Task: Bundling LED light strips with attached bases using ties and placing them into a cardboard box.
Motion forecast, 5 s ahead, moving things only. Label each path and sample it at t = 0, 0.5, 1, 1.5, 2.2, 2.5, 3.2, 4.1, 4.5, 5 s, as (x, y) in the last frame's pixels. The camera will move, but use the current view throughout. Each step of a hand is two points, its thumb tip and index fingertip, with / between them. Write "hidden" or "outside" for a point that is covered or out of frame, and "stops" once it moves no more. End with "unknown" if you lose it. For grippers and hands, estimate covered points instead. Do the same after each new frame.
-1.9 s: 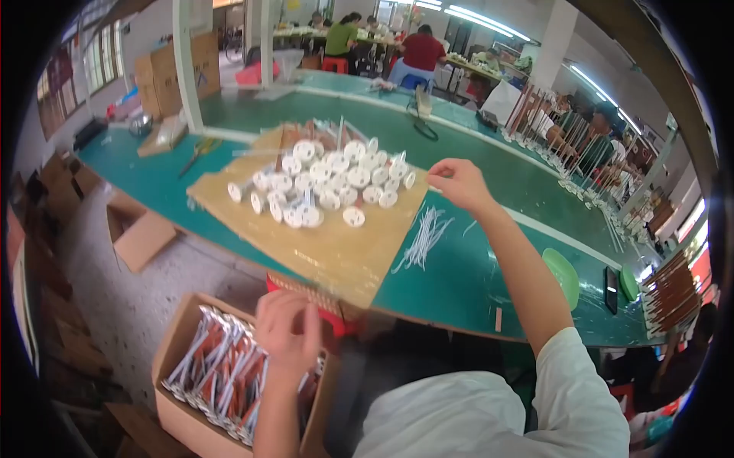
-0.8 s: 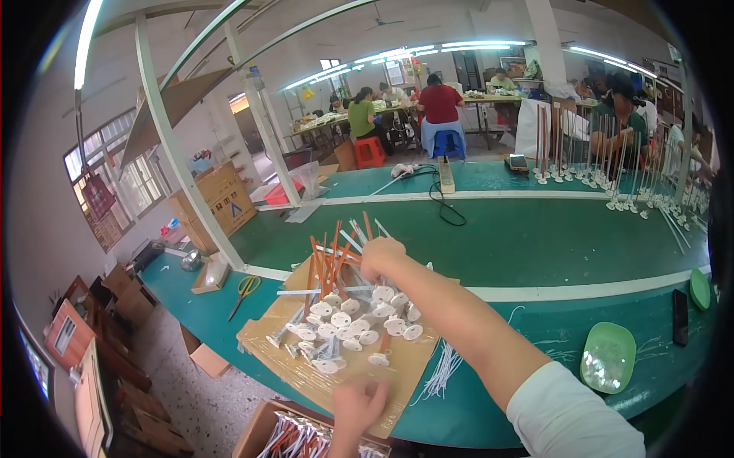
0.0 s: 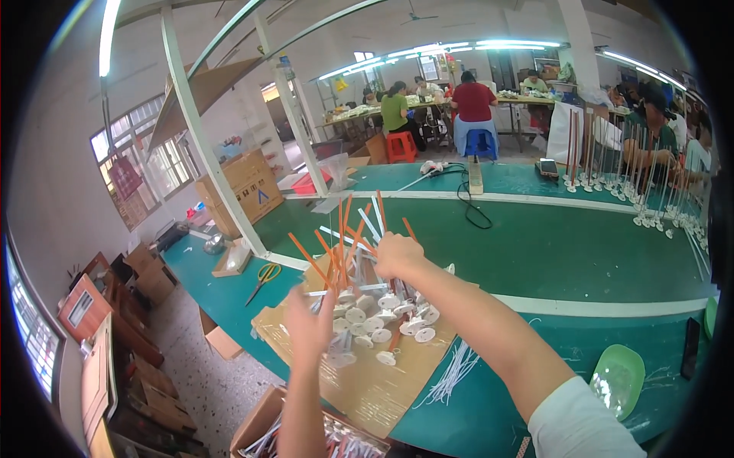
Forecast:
bundle of LED strips with white round bases: hidden (308, 266) (273, 257) (271, 249) (282, 235) (321, 241) (505, 271) (537, 312) (539, 322) (541, 287)
left hand: (331, 294)/(303, 289) (316, 259)/(315, 263) (278, 246)/(279, 246) (269, 229)/(277, 243) (272, 204)/(290, 227) (336, 226)/(348, 249) (522, 257)/(520, 277) (558, 314)/(543, 276) (558, 319)/(538, 264) (374, 258)/(353, 259)
right hand: (387, 270)/(395, 252) (398, 260)/(409, 241) (413, 249)/(426, 238) (407, 264)/(423, 247) (376, 256)/(368, 269) (360, 280)/(348, 283) (519, 318)/(513, 329) (547, 328)/(535, 304) (520, 340)/(524, 316) (523, 270)/(531, 275)

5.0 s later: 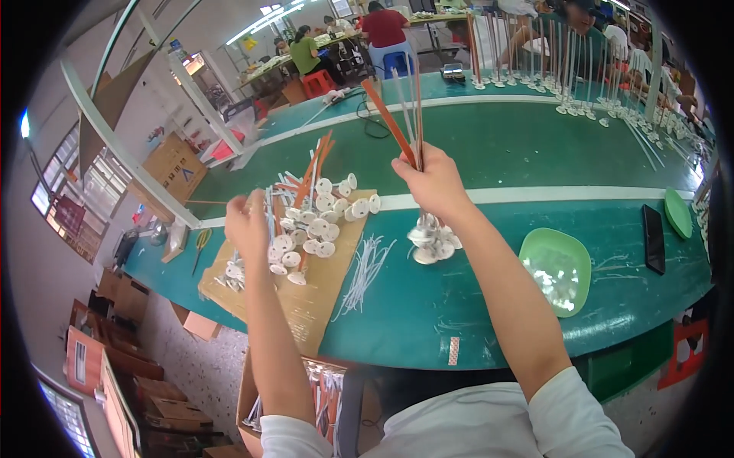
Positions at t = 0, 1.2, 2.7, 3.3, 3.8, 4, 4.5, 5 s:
bundle of LED strips with white round bases: (422, 177) (423, 152) (444, 144) (433, 145) (419, 152) (423, 152) (428, 149) (436, 140)
left hand: (258, 193)/(245, 201) (280, 177)/(280, 177) (311, 182)/(296, 191) (300, 197)/(302, 198) (299, 190)/(294, 194) (322, 179)/(312, 189) (301, 157)/(297, 140) (388, 146)/(400, 162)
right hand: (394, 163)/(406, 168) (395, 147)/(407, 151) (426, 116)/(430, 128) (411, 134)/(415, 151) (396, 150)/(400, 154) (402, 147)/(406, 151) (410, 138)/(410, 152) (400, 150)/(412, 120)

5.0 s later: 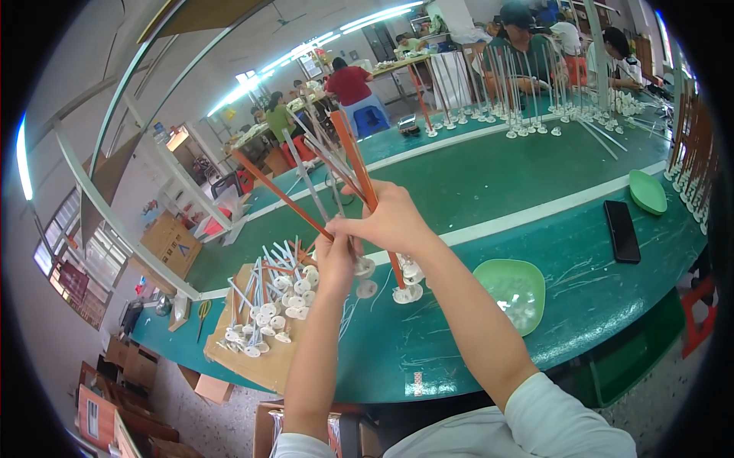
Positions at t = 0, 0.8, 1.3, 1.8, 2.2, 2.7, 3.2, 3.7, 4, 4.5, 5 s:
bundle of LED strips with white round bases: (373, 208) (367, 216) (376, 229) (385, 240) (365, 238) (370, 235) (374, 231) (375, 230) (376, 230) (378, 229) (390, 222)
left hand: (339, 219)/(352, 230) (247, 250)/(246, 258) (393, 272)/(388, 238) (404, 223)/(406, 215) (378, 243)/(392, 232) (371, 231)/(384, 226) (371, 230)/(381, 223) (369, 237)/(378, 228) (370, 236)/(381, 227) (373, 235)/(385, 226) (387, 220)/(396, 210)
right hand: (332, 229)/(347, 198) (353, 215)/(361, 214) (348, 236)/(360, 211) (358, 182)/(386, 128) (439, 271)/(423, 246) (418, 289)/(413, 271) (432, 282)/(422, 269) (435, 277)/(429, 270) (419, 285)/(412, 272) (426, 288)/(420, 275) (396, 277)/(415, 275)

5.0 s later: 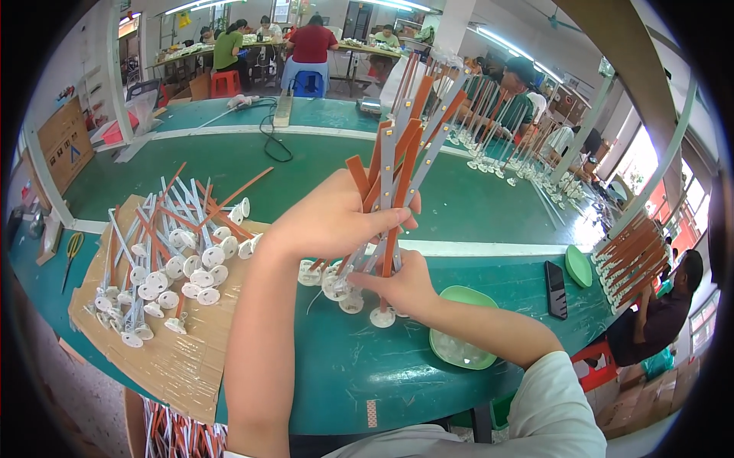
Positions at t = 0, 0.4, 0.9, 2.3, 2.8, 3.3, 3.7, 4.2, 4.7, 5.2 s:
bundle of LED strips with white round bases: (381, 212) (383, 206) (422, 203) (415, 293) (406, 320) (437, 241) (447, 250) (443, 251) (425, 229) (457, 229)
left hand: (406, 214)/(411, 204) (404, 203)/(401, 209) (435, 212)/(438, 193) (480, 194)/(465, 179) (476, 224)/(459, 187) (496, 170)/(480, 214) (518, 184)/(488, 225) (517, 246)/(508, 181) (443, 273)/(441, 240) (468, 251)/(468, 226)
right hand: (354, 280)/(372, 282) (358, 286)/(362, 261) (405, 168)/(452, 61) (359, 249)/(352, 165) (371, 262)/(358, 187) (427, 347)/(421, 331) (416, 378)/(421, 363) (384, 287)/(390, 250) (410, 195)/(415, 183) (459, 153)/(459, 169)

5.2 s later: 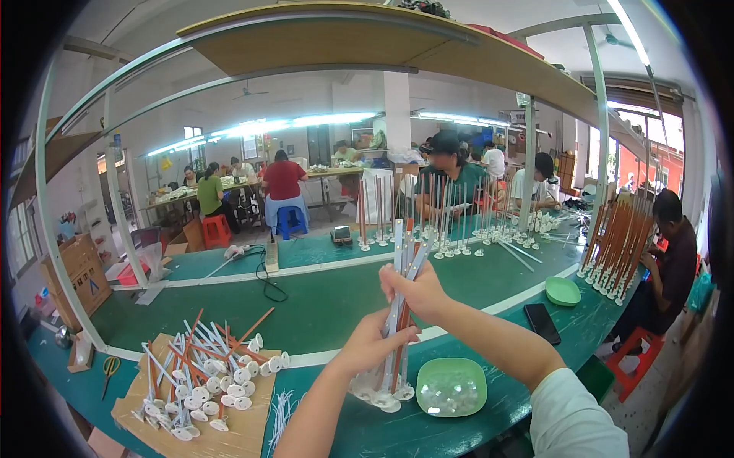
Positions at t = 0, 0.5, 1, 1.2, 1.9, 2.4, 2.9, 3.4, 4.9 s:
bundle of LED strips with white round bases: (398, 321) (406, 321) (295, 298) (168, 346) (199, 302) (413, 329) (403, 322) (418, 331) (409, 323)
white twist tie: (302, 379) (302, 379) (302, 379) (302, 379) (339, 373) (478, 285) (421, 301) (426, 322) (429, 324)
left hand: (412, 332)/(411, 314) (413, 311)/(427, 322) (291, 266)/(305, 286) (127, 310)/(145, 313) (177, 282)/(198, 280) (417, 339)/(419, 299) (407, 326)/(419, 307) (416, 345)/(422, 321) (411, 331)/(421, 337)
right hand: (379, 272)/(385, 281) (389, 279)/(396, 285) (384, 269)/(371, 269) (343, 380)/(330, 373) (376, 374)/(383, 372) (445, 313)/(436, 306) (433, 324)/(427, 317) (438, 348)/(425, 342) (434, 333)/(425, 335)

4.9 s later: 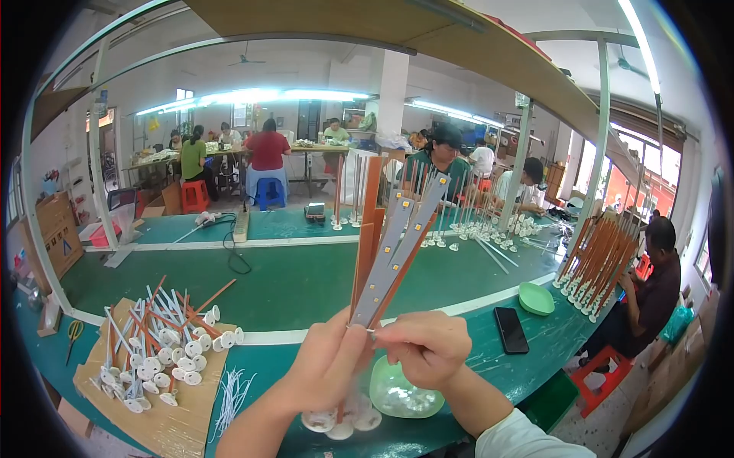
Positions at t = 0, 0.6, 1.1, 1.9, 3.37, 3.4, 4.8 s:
bundle of LED strips with white round bases: (365, 315) (350, 313) (364, 324) (371, 319) (358, 315) (357, 314) (388, 360)
white twist tie: (367, 331) (355, 321) (373, 343) (384, 347) (374, 341) (374, 342) hidden
left hand: (364, 325)/(378, 332) (355, 313)/(360, 326) (353, 335)/(377, 358) (370, 329)/(371, 339) (355, 322)/(354, 333) (353, 321)/(354, 333) (365, 379)/(403, 379)
right hand: (392, 331)/(380, 332) (388, 321)/(389, 325) (381, 347)/(386, 341) (376, 334)/(378, 352) (365, 329)/(362, 335) (364, 328)/(360, 336) (377, 363)/(370, 344)

